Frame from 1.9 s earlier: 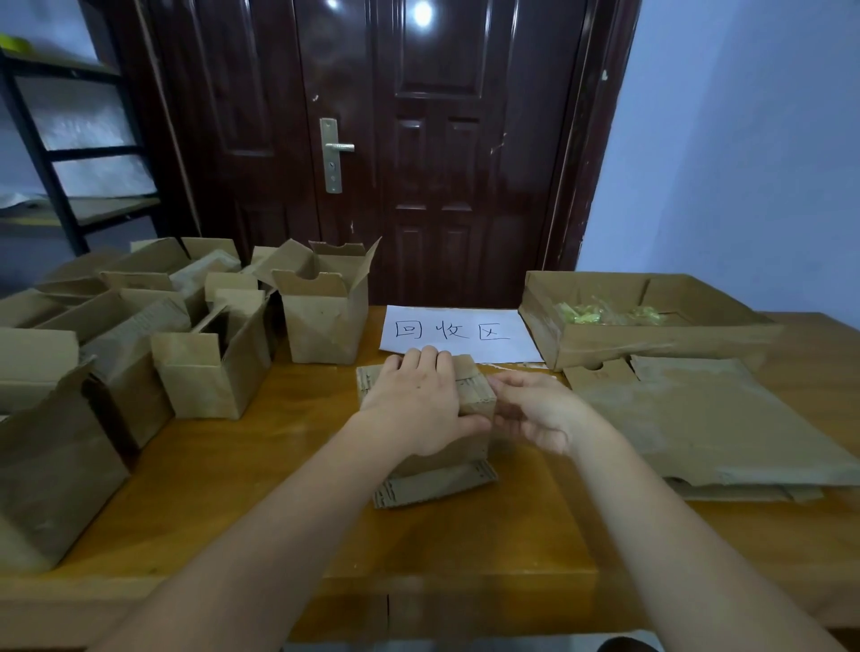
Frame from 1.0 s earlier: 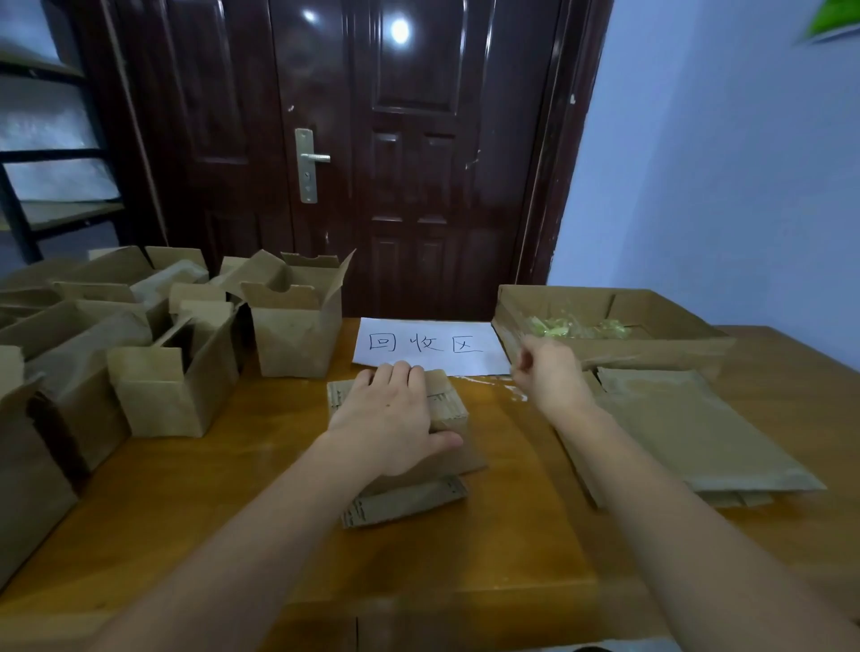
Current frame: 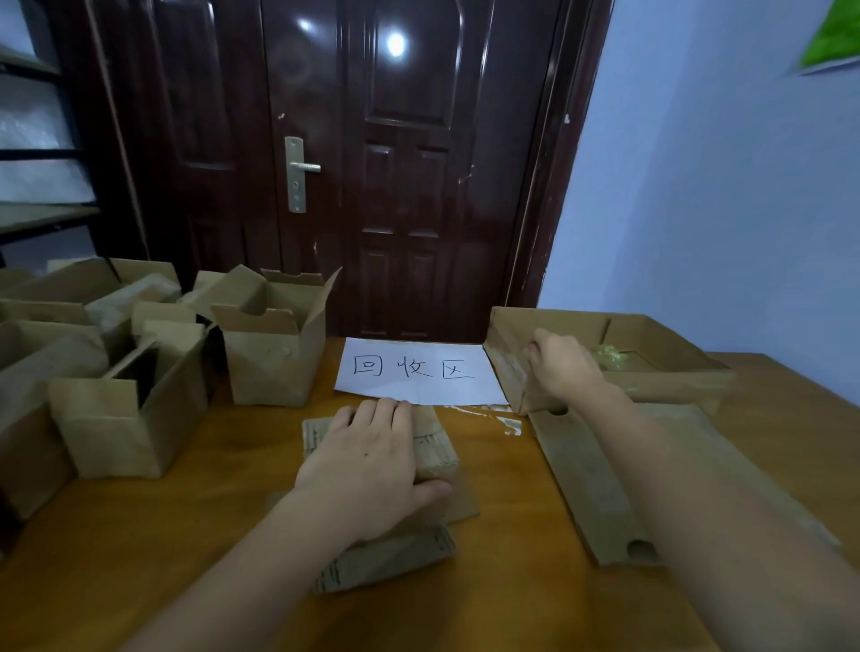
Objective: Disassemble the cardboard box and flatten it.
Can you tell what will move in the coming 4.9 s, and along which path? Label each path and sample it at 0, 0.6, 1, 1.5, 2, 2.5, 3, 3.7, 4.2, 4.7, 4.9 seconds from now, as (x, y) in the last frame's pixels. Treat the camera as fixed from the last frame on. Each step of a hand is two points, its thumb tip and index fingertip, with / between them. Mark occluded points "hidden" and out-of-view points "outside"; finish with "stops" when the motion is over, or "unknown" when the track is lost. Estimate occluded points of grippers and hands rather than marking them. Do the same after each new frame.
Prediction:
small cardboard box with printed flaps: (387, 491) (375, 484) (371, 490) (367, 489) (368, 475) (372, 481) (367, 478) (366, 471) (369, 474) (376, 474) (378, 472)
left hand: (455, 479)/(411, 403) (399, 476)/(379, 401) (359, 466)/(369, 405) (344, 501)/(362, 459) (362, 496)/(346, 377) (373, 512)/(362, 400) (356, 475)/(360, 410) (348, 432)/(330, 383) (378, 484)/(349, 386) (378, 481)/(353, 388) (381, 475)/(350, 385)
right hand: (538, 342)/(537, 354) (397, 440)/(400, 381) (394, 461)/(396, 401) (394, 504)/(392, 441) (391, 505)/(388, 461) (363, 515)/(380, 393) (361, 516)/(381, 400) (361, 514)/(377, 409) (357, 520)/(374, 445) (416, 470)/(437, 405) (417, 467)/(437, 402)

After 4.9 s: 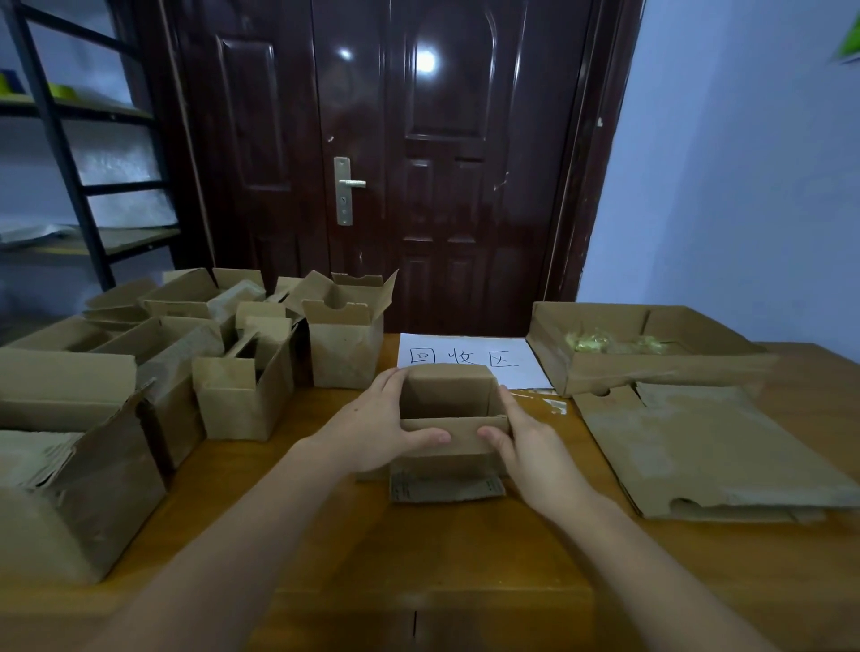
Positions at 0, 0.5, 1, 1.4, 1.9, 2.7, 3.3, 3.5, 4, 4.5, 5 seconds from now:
small cardboard box with printed flaps: (447, 433) (455, 437) (500, 450) (496, 463) (484, 464) (450, 469) (448, 487) (452, 484) (444, 471) (438, 469) (544, 423)
right hand: (480, 429)/(494, 375) (481, 409)/(510, 373) (515, 373)/(533, 356) (537, 405)/(529, 377) (554, 415)/(542, 382) (486, 414)/(487, 392) (481, 492)/(473, 439) (476, 483)/(474, 433) (472, 477)/(478, 448) (468, 481)/(494, 423) (553, 428)/(585, 377)

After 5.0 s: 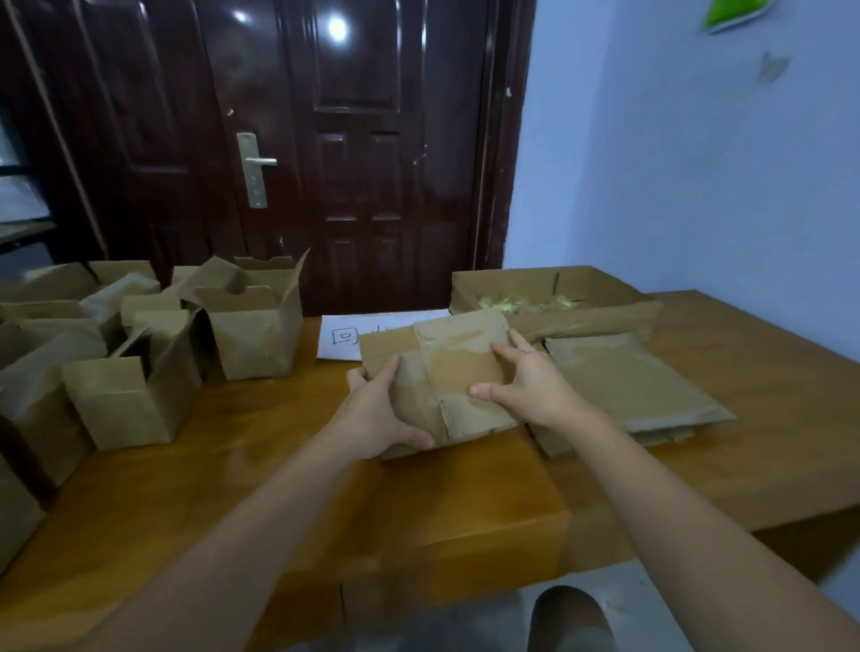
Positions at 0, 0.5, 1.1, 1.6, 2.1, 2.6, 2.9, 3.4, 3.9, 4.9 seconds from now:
small cardboard box with printed flaps: (439, 380) (584, 373) (587, 382) (583, 382) (591, 370) stops
cardboard box with yellow sticker: (13, 518) (13, 518) (13, 518) (13, 518) (13, 518) (13, 518) outside (39, 505) (303, 414) (372, 369)
left hand: (435, 447)/(391, 355) (583, 414)/(537, 358) (578, 407)/(545, 373) (562, 413)/(542, 373) (396, 389)/(386, 338) (18, 440)/outside outside outside (251, 434)/(242, 372) (356, 344)/(345, 307)
right hand: (466, 388)/(496, 337) (608, 390)/(623, 351) (613, 398)/(593, 376) (619, 403)/(605, 388) (437, 362)/(422, 330) (41, 433)/(22, 357) outside (195, 430)/(115, 428) (376, 437)/(362, 356) (389, 350)/(400, 300)

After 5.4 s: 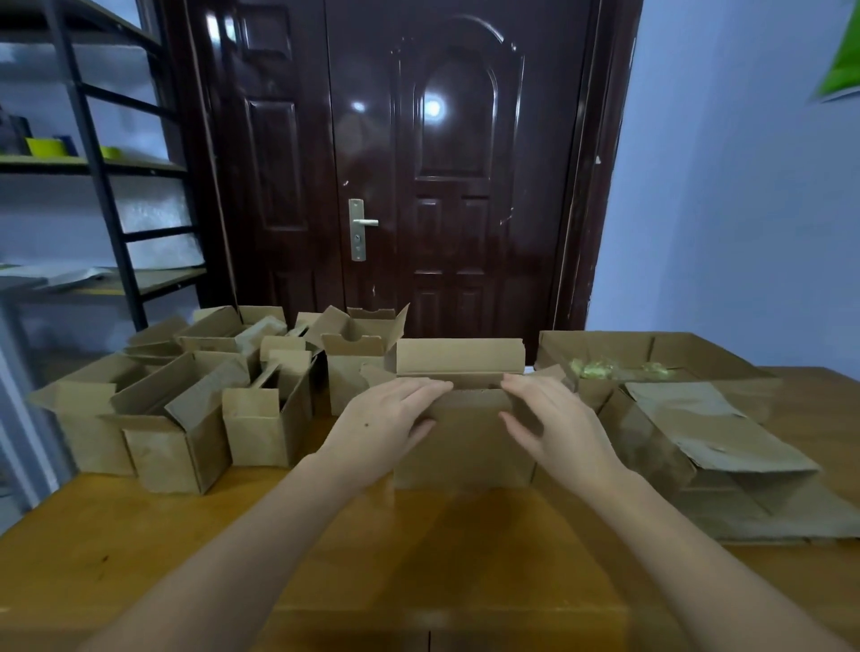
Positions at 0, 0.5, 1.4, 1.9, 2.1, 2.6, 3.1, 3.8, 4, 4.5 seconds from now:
cardboard box with yellow sticker: (464, 423) (463, 425) (463, 420) (465, 428) (470, 439) (472, 445) (479, 440) (473, 432) (475, 430) (479, 408)
left hand: (435, 420)/(449, 382) (443, 433)/(446, 399) (423, 436)/(433, 397) (512, 469)/(500, 411) (534, 454)/(514, 406) (469, 426)/(457, 393) (427, 402)/(434, 383) (345, 417)/(348, 403) (386, 474)/(391, 428) (434, 467)/(399, 385)
right hand: (505, 418)/(503, 386) (498, 453)/(499, 442) (491, 435)/(499, 400) (511, 406)/(521, 379) (504, 408)/(522, 378) (503, 407)/(519, 379) (512, 420)/(509, 401) (570, 405)/(601, 379) (551, 442)/(569, 417) (522, 466)/(551, 388)

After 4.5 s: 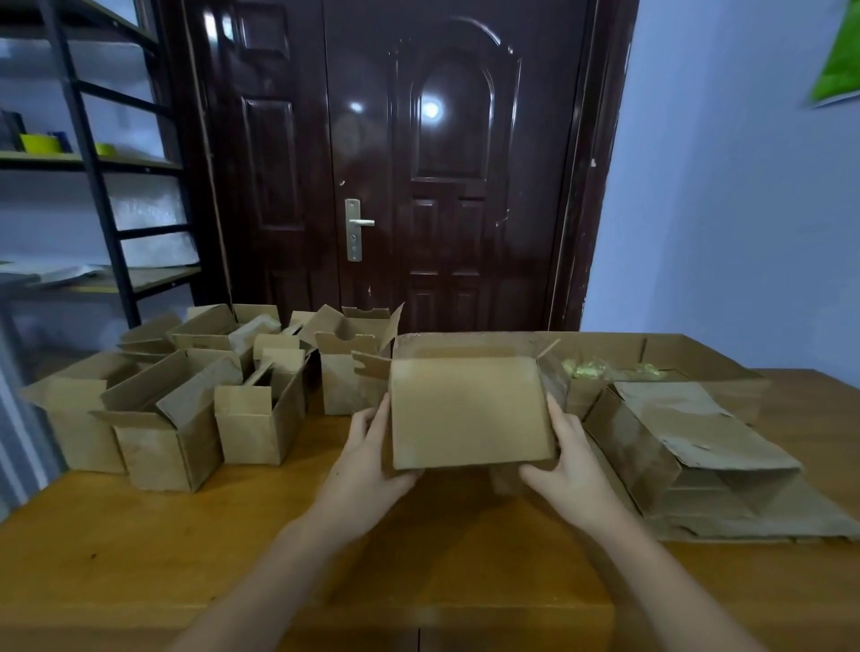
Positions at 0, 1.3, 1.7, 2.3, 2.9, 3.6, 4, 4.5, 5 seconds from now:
cardboard box with yellow sticker: (470, 406) (442, 470) (422, 477) (435, 470) stops
strip of clear packing tape: hidden (444, 409) (425, 417) (434, 409) stops
left hand: (425, 465)/(391, 382) (373, 454)/(394, 417) (409, 487)/(406, 451) (429, 503)/(429, 437) (454, 484)/(448, 446) (449, 510)/(448, 443) (449, 482)/(451, 440) (424, 465)/(446, 440) (429, 451)/(443, 430)
right hand: (513, 464)/(542, 387) (504, 396)/(506, 399) (451, 454)/(448, 426) (454, 505)/(444, 433) (459, 500)/(450, 434) (456, 485)/(444, 463) (455, 470)/(444, 478) (441, 468)/(443, 443) (444, 462)/(438, 443)

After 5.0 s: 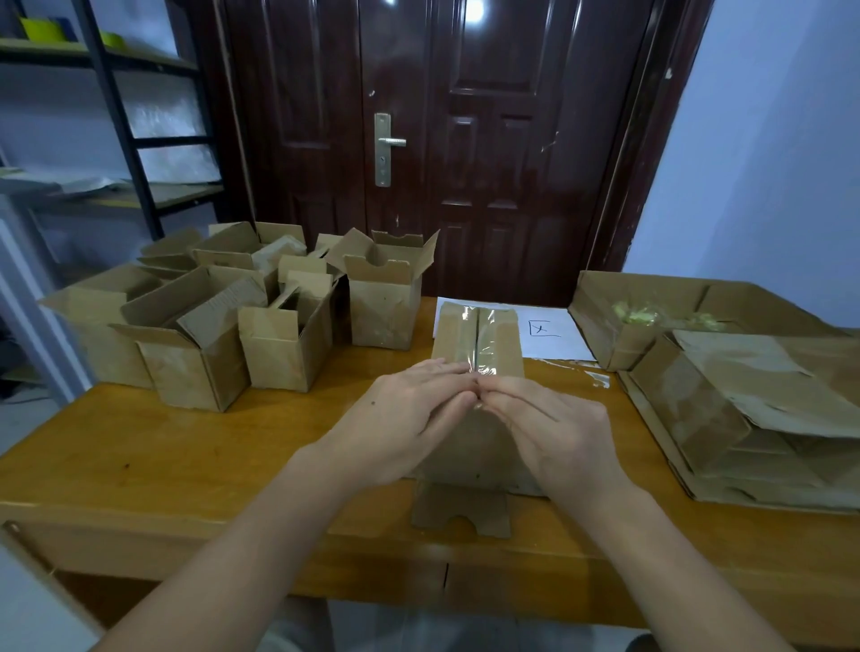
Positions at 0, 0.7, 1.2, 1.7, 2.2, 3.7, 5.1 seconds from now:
strip of clear packing tape: (478, 345) (482, 346) (483, 349) (472, 345) (475, 352) (493, 341) (523, 335)
left hand: (474, 392)/(488, 370) (466, 399)/(475, 380) (468, 387)/(472, 364) (519, 416)/(452, 355) (467, 427)/(448, 343) (478, 401)/(444, 338) (485, 408)/(450, 346)
right hand: (489, 405)/(482, 383) (485, 392)/(484, 367) (481, 383)/(480, 370) (462, 384)/(454, 387) (482, 332)/(480, 341) (465, 349)/(473, 345) (514, 338)/(522, 341)

